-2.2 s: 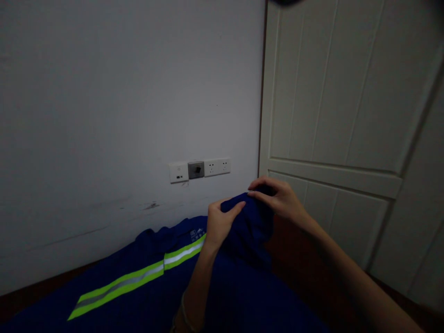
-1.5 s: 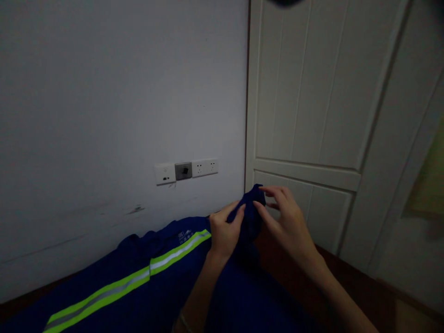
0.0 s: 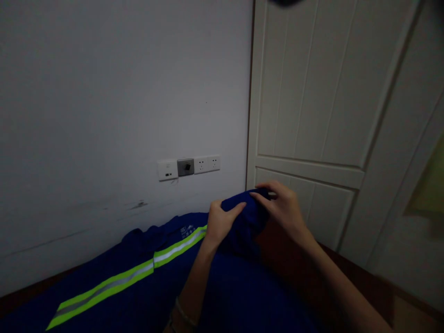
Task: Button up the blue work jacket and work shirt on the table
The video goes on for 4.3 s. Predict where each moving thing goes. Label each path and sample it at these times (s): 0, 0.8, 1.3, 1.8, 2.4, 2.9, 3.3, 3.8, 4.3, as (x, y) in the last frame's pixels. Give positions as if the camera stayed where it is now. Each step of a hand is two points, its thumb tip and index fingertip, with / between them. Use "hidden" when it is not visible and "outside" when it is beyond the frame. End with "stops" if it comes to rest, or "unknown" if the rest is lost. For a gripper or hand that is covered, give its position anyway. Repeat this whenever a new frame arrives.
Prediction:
blue work jacket with reflective stripe: (172, 294) (177, 294) (179, 288) (187, 287) (194, 286) stops
left hand: (245, 203)/(242, 201) (241, 219)/(235, 209) (227, 227)/(218, 216) (289, 182)/(285, 171) (281, 166)/(284, 169) (276, 172)/(276, 181) (275, 179)/(276, 185) (269, 174)/(267, 175) (274, 172)/(271, 176)

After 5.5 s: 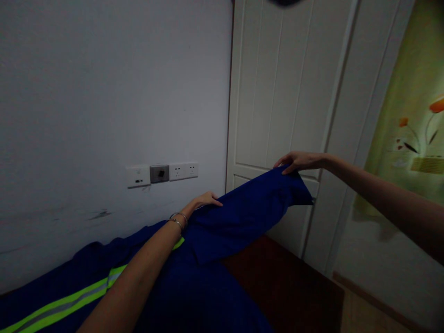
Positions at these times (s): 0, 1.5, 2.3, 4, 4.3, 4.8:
blue work jacket with reflective stripe: (144, 301) (133, 312) (130, 307) (123, 319) (119, 329) outside
left hand: (222, 207)/(220, 208) (194, 228)/(189, 219) (190, 221)/(189, 221) (209, 233)/(209, 226) (163, 253)/(163, 240) outside
right hand: (283, 175)/(274, 170) (267, 165)/(269, 162) (256, 167)/(254, 169) unknown

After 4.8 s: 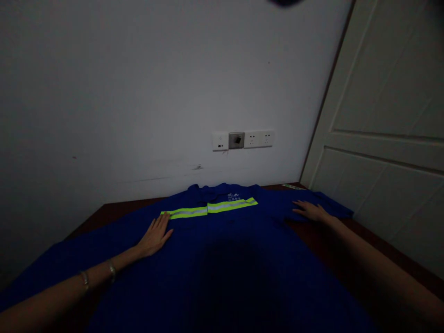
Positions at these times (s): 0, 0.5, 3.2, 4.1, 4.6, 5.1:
left hand: (173, 229)/(170, 214) (150, 254)/(150, 235) (128, 305)/(143, 281) (169, 214)/(167, 206) (169, 215)/(167, 206) (181, 193)/(181, 191)
right hand: (293, 209)/(292, 202) (275, 236)/(277, 220) (248, 220)/(249, 209) (273, 199)/(277, 193) (274, 198)/(281, 194) (249, 184)/(249, 182)

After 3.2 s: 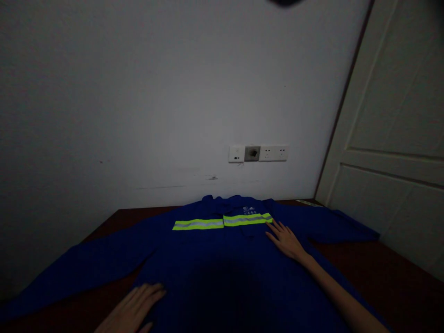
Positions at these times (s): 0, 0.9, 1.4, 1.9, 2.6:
left hand: (147, 320)/(163, 293) (184, 223)/(181, 214) (184, 224)/(181, 215) (197, 202)/(197, 200) unknown
right hand: (267, 235)/(267, 223) (290, 214)/(293, 208) (291, 213)/(298, 209) (265, 196)/(265, 194) (230, 200)/(228, 200)

